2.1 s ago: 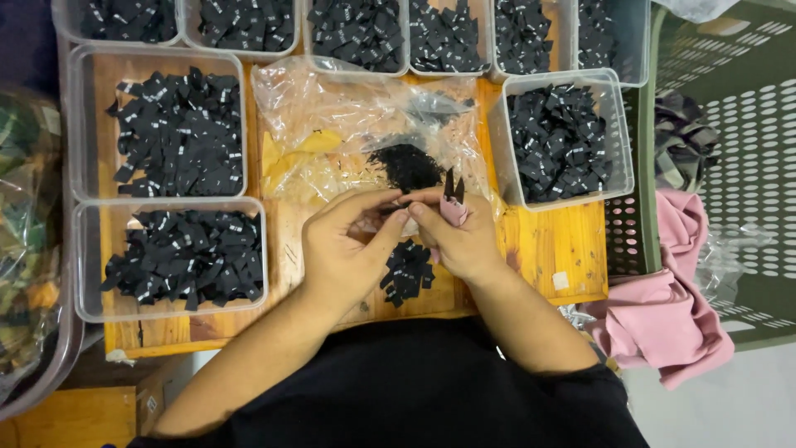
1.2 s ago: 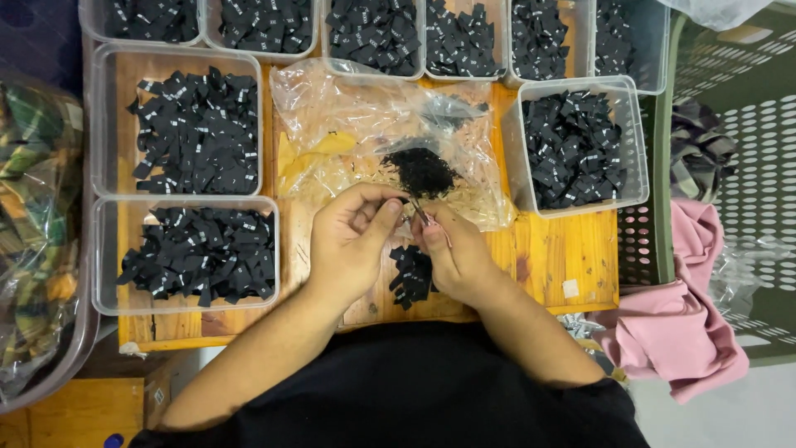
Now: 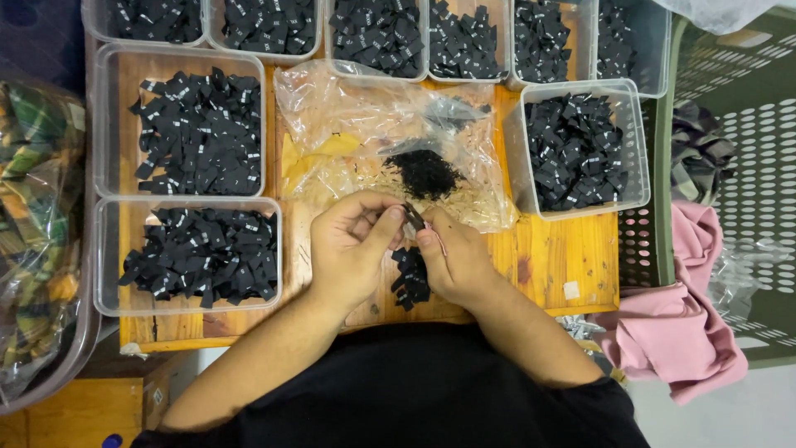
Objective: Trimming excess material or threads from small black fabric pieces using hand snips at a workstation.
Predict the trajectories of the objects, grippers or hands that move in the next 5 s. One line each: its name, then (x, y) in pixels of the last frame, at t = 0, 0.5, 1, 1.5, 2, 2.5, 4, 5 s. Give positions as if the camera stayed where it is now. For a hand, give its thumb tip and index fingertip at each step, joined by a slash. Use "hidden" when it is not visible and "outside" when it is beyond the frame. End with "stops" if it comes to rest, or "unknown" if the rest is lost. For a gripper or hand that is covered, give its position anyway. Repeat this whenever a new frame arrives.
pink-handled thread snips: (422, 227) (423, 227) (430, 234) (433, 235) (429, 235) (429, 236) (431, 230) (475, 225)
small black fabric label: (404, 208) (408, 211) (418, 219) stops
left hand: (397, 210)/(402, 202) (405, 213)/(408, 204) (412, 220)/(417, 217) (416, 220)/(422, 217) (415, 220)/(419, 219) (414, 221)/(420, 222) (413, 218)/(419, 217) (417, 229)/(429, 203)
right hand: (423, 227)/(415, 227) (430, 229)/(419, 234) (434, 233)/(422, 243) (438, 235)/(424, 247) (436, 239)/(424, 253) (437, 238)/(425, 257) (441, 231)/(428, 255) (443, 224)/(444, 215)

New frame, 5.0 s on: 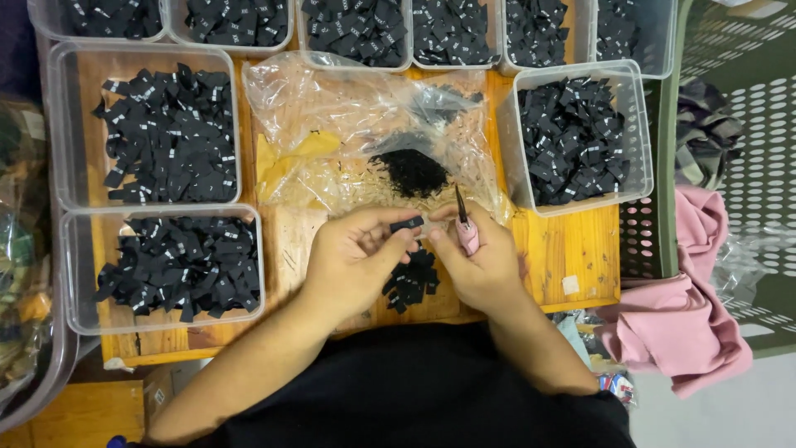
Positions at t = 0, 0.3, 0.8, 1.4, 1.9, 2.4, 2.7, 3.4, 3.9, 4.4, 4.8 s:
pink-handled thread snips: (466, 229) (444, 229) (425, 238) (426, 241) (432, 235) (426, 239) (426, 240) (426, 239) (472, 237) (464, 225) (464, 221)
left hand: (405, 236)/(416, 208) (403, 224)/(408, 213) (400, 226)/(405, 216) (402, 230)/(407, 225) (402, 228)/(407, 223) (402, 229)/(407, 222) (402, 229)/(407, 224) (401, 229)/(406, 225) (396, 233)/(417, 219) (413, 241)/(422, 206) (408, 237)/(413, 203)
right hand: (433, 229)/(434, 220) (452, 234)/(422, 238) (425, 239)/(415, 243) (425, 243)/(419, 250) (437, 236)/(427, 250) (430, 237)/(420, 248) (428, 239)/(421, 250) (427, 238)/(423, 249) (443, 238)/(444, 220) (434, 226)/(426, 210) (432, 222)/(430, 219)

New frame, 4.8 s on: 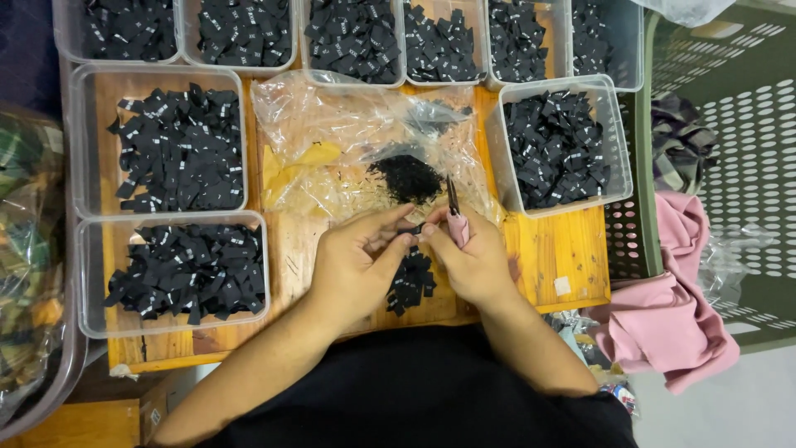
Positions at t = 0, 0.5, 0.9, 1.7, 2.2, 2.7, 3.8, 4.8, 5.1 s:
pink-handled thread snips: (456, 221) (459, 237) (456, 235) (450, 238) (456, 237) (458, 226) (425, 249) stops
left hand: (405, 236)/(409, 204) (402, 238)/(405, 200) (398, 238)/(397, 197) (408, 242)/(401, 191) (412, 252)/(396, 187) (412, 235)/(412, 215) (406, 233)/(411, 229) stops
right hand: (427, 223)/(425, 220) (432, 241)/(425, 226) (430, 239)/(422, 230) (422, 244)/(420, 239) (425, 245)/(424, 238) (425, 232)/(422, 231) (427, 251)/(415, 252) stops

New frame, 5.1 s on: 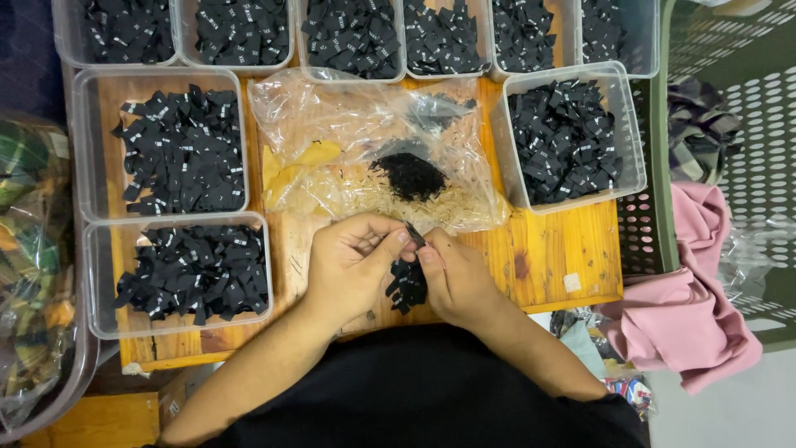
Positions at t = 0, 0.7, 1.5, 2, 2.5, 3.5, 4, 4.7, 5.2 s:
pink-handled thread snips: (423, 245) (420, 240) (430, 233) (424, 241) (423, 242) (440, 235) (465, 237) (467, 229) (476, 222)
left hand: (404, 233)/(409, 230) (403, 228)/(409, 229) (400, 223)/(404, 216) (396, 222)/(401, 218) (398, 228)/(402, 226) (402, 228)/(406, 222) (374, 219)/(404, 210) (408, 242)/(412, 205) (409, 242)/(413, 206)
right hand: (427, 245)/(419, 256) (428, 240)/(420, 258) (440, 233)/(429, 262) (432, 239)/(423, 258) (427, 243)/(421, 254) (449, 235)/(434, 257) (431, 229)/(431, 224) (425, 227)/(426, 224) (436, 222)/(435, 221)

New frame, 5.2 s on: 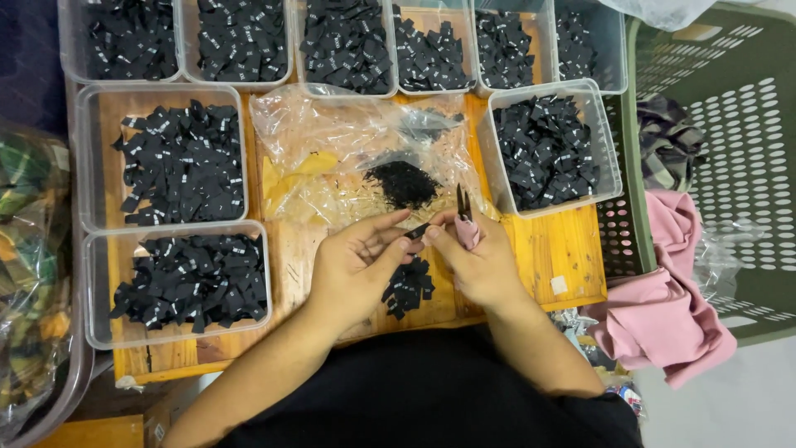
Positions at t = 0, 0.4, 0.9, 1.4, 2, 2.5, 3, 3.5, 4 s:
pink-handled thread snips: (466, 225) (568, 176) (614, 62) (630, 141) (631, 183) (452, 276) (447, 285) (440, 284) (450, 279)
small black fabric label: (418, 231) (541, 169) hidden hidden hidden hidden hidden hidden hidden
left hand: (405, 245)/(408, 211) (400, 236)/(398, 198) (404, 237)/(402, 202) (405, 236)/(407, 212) (393, 238)/(404, 223) (390, 285)/(397, 278) (404, 288)/(402, 278) (402, 284)/(402, 282) (403, 292)/(405, 288)
right hand: (429, 226)/(428, 225) (517, 170)/(524, 165) (593, 69)/(592, 71) (614, 142)/(618, 161) (600, 172)/(610, 162) (441, 282)/(441, 265) (433, 295)/(436, 277) (430, 293)/(432, 274) (422, 296)/(421, 268)

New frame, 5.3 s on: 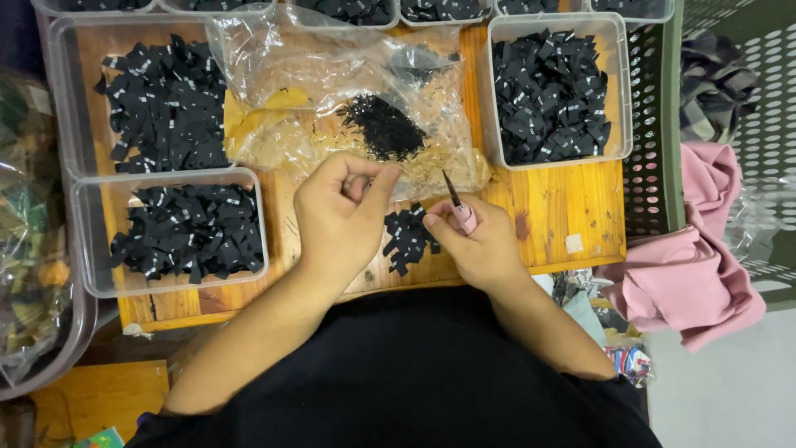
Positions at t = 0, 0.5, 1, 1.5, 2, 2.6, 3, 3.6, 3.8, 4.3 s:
pink-handled thread snips: (461, 212) (468, 207) (466, 199) (446, 208) (429, 206) (426, 204) (423, 203) (429, 196) (421, 199) (417, 198)
small black fabric label: (425, 214) (431, 210) (428, 202) (408, 192) (398, 182) stops
left hand: (391, 171)/(386, 171) (380, 165)/(393, 146) (425, 205)/(437, 187) (402, 199)/(407, 185) (394, 185)/(401, 177) (393, 187)/(399, 181) (391, 185)/(396, 178) (388, 175)/(393, 163) (385, 179)/(393, 172) (388, 184)/(395, 178)
right hand: (428, 215)/(429, 211) (433, 216)/(435, 214) (428, 212)/(429, 212) (452, 208)/(426, 215) (431, 212)/(424, 215) (430, 208)/(423, 215) (428, 206)/(423, 216) (436, 197)/(426, 215) (429, 202)/(423, 212) (423, 199)/(418, 208)

